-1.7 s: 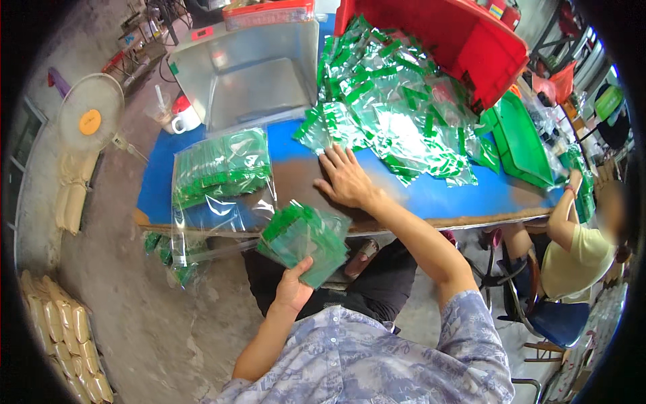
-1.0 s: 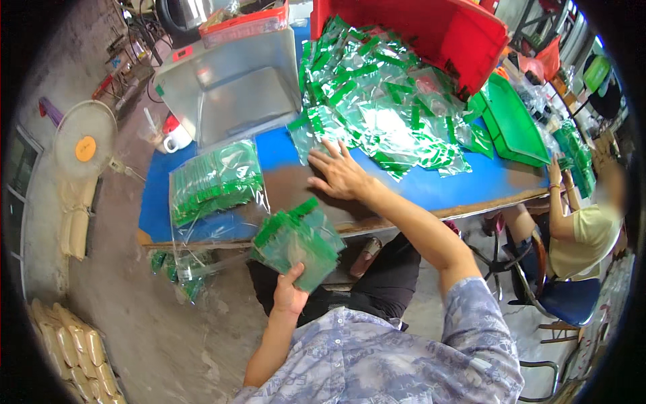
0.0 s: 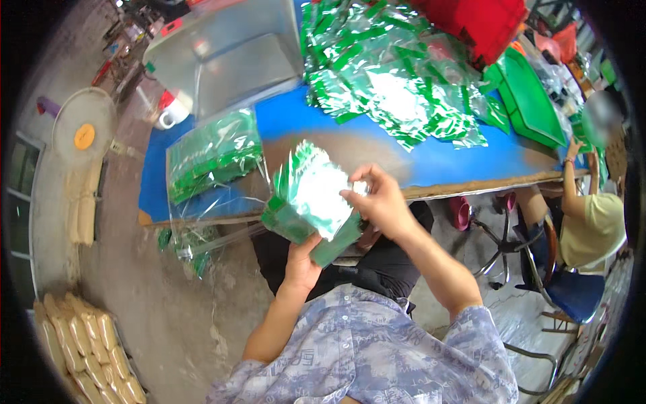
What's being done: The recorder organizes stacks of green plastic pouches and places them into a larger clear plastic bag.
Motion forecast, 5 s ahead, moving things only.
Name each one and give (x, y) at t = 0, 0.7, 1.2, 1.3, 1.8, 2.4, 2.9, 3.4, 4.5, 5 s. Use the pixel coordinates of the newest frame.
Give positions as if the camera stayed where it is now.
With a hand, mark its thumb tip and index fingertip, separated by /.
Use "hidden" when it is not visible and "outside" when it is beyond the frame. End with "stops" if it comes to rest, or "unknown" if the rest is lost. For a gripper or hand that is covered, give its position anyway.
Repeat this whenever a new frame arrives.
stack of green plastic pouches: (308, 214) (321, 224) (309, 212) (312, 211) (308, 209) (296, 225) (304, 219) (310, 215) (300, 217) (332, 148)
green and clear pouch: hidden hidden (402, 124) (408, 122) (342, 182) hidden hidden hidden hidden hidden
green and clear pouch: hidden hidden hidden hidden (406, 126) (375, 144) hidden hidden hidden hidden
left hand: (314, 233)/(314, 216) (328, 251)/(322, 225) (310, 239)/(308, 216) (312, 242)/(309, 218) (299, 243)/(317, 213) (284, 254)/(297, 227) (298, 245)/(300, 224) (303, 244)/(305, 222) (298, 245)/(301, 222) (331, 181)/(316, 141)
right hand: (347, 186)/(356, 177) (366, 115)/(389, 94) (351, 151)/(352, 147) (372, 135)/(389, 112) (363, 184)/(354, 181) (359, 181)/(379, 148) (357, 139)/(378, 113) (372, 109)/(391, 89) (344, 168)/(336, 172) (335, 181)/(354, 117)

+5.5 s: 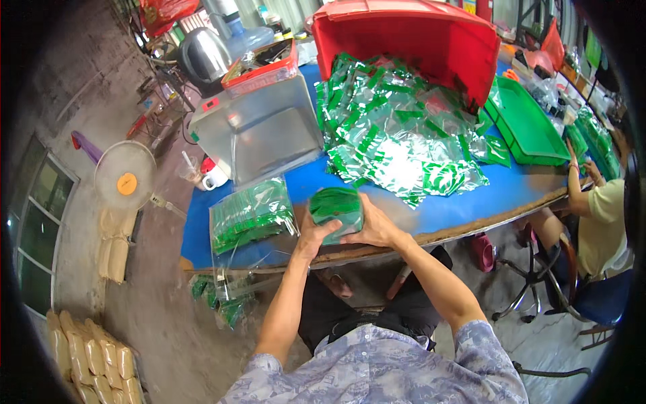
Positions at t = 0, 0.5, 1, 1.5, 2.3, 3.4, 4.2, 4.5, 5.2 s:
stack of green plastic pouches: (336, 212) (349, 210) (349, 240) (359, 277) (356, 267) (309, 255) (294, 208) (289, 225) (290, 205)
large clear plastic bag of pouches: (253, 220) (253, 220) (253, 220) (253, 220) (253, 220) (258, 212) (273, 233) (282, 236) (296, 228)
left hand: (343, 223)/(320, 188) (355, 236)/(332, 197) (351, 265)/(343, 230) (333, 287)/(340, 233) (289, 266)/(286, 258) (271, 231)/(268, 226) (319, 228)/(313, 222) (234, 212)/(244, 207) (256, 222)/(266, 208)
right hand: (344, 234)/(350, 188) (354, 241)/(356, 200) (362, 246)/(357, 227) (378, 276)/(356, 274) (357, 282)/(366, 230) (313, 248)/(309, 239) (289, 208)/(291, 205) (287, 215)/(292, 217) (298, 206)/(326, 187)

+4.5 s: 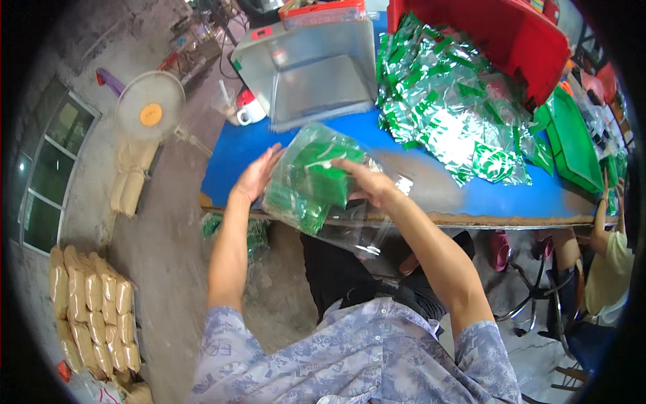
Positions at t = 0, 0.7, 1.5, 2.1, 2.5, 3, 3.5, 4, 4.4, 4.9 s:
stack of green plastic pouches: (325, 172) (329, 150) (353, 145) (363, 144) (379, 146) (391, 163) (400, 161) stops
large clear plastic bag of pouches: (315, 182) (332, 176) (349, 176) (359, 179) (365, 177) (361, 173) (358, 175) (362, 175) (372, 176) (374, 179)
thin adhesive backing strip: hidden hidden hidden hidden hidden (368, 254) (365, 257) (372, 258) (452, 266) hidden
left hand: (269, 148)/(279, 144) (293, 161)/(305, 148) (320, 173)/(311, 140) (331, 204)/(323, 144) (333, 194)/(335, 139) (359, 200)/(369, 172) (299, 255)/(286, 240) (279, 205)/(268, 183) (320, 162)/(308, 149) (308, 174)/(303, 162)
right hand: (331, 160)/(333, 163) (343, 152)/(373, 139) (363, 207)/(378, 164) (388, 192)/(385, 200) (367, 209)/(360, 215) (351, 256)/(347, 250) (330, 256)/(326, 245) (321, 262)/(324, 258) (474, 294)/(474, 294) (473, 252)/(475, 246)

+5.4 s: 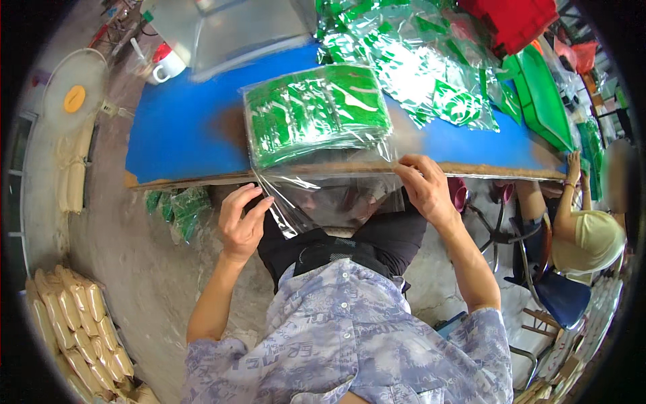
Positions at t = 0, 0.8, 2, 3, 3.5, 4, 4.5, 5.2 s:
stack of green plastic pouches: (356, 103) (332, 96) (326, 139) (305, 192) hidden hidden hidden hidden
large clear plastic bag of pouches: (318, 123) (289, 99) (287, 145) (282, 201) (171, 209) (185, 209) (185, 209) hidden
left hand: (260, 203)/(270, 199) (175, 66)/(183, 65) (209, 164)/(211, 179) (212, 209)/(234, 195) (177, 243)/(188, 236) (231, 228)/(242, 224) (208, 218)/(220, 213) (410, 187)/(413, 165)
right hand: (405, 174)/(398, 168) (387, 26)/(389, 30) (358, 132)/(367, 151) (298, 151)/(314, 157) (430, 363)/(370, 344) unknown

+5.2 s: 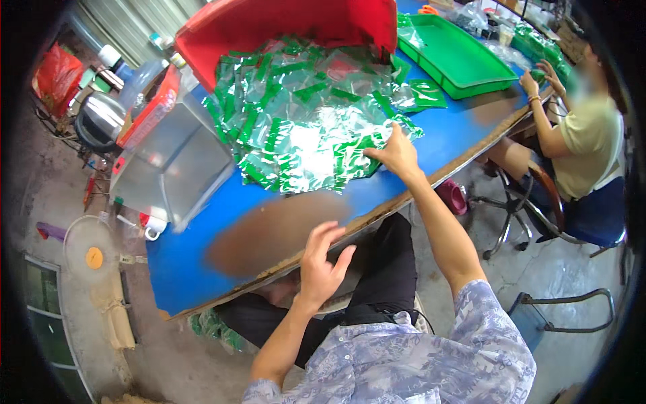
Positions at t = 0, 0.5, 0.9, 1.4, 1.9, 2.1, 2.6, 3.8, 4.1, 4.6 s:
stack of green plastic pouches: (376, 151) (325, 208) (286, 270) (277, 265) (292, 262) (287, 268) (314, 307) (269, 273) (279, 270) (282, 269)
green and clear pouch: hidden hidden hidden (298, 210) (298, 210) (299, 212) (294, 284) hidden hidden hidden
left hand: (348, 249)/(339, 231) (320, 223)/(315, 209) (296, 277)/(295, 269) (288, 277)/(288, 270) (300, 278)/(302, 268) (292, 282)/(291, 274) (299, 300)/(290, 291) (280, 286)/(279, 275) (287, 286)/(285, 273) (291, 288)/(287, 273)
right hand: (365, 154)/(392, 126) (354, 165)/(349, 174) (303, 179)/(302, 145) (312, 266)/(297, 243) (318, 261)/(302, 247) (323, 252)/(304, 214) (305, 263)/(301, 260) (291, 228)/(282, 207) (302, 192)/(311, 166) (319, 211)/(322, 187)

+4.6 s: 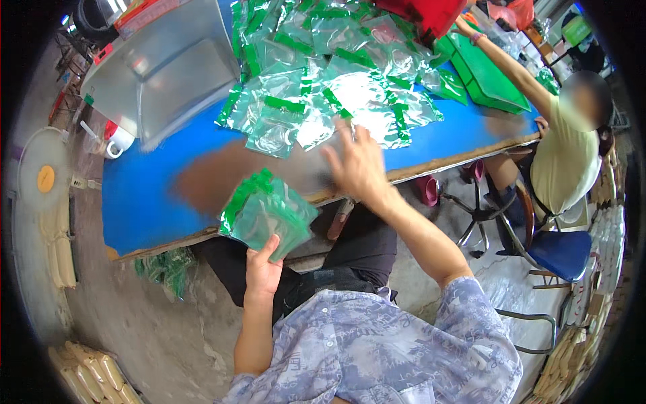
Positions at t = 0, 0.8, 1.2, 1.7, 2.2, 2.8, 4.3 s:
stack of green plastic pouches: (268, 214) (253, 220) (264, 215) (243, 218) (249, 227) (244, 230) (275, 212)
green and clear pouch: hidden hidden hidden (275, 111) (274, 105) (240, 176) hidden
left hand: (276, 238)/(271, 220) (262, 244)/(257, 227) (273, 240)/(270, 222) (254, 242)/(254, 225) (259, 254)/(253, 232) (253, 256)/(253, 232) (279, 239)/(276, 218)
right hand: (331, 158)/(341, 134) (284, 205)/(284, 191) (289, 197)/(297, 198) (283, 196)/(273, 186) (279, 123)/(274, 98) (243, 170)/(261, 160) (332, 111)/(349, 94)

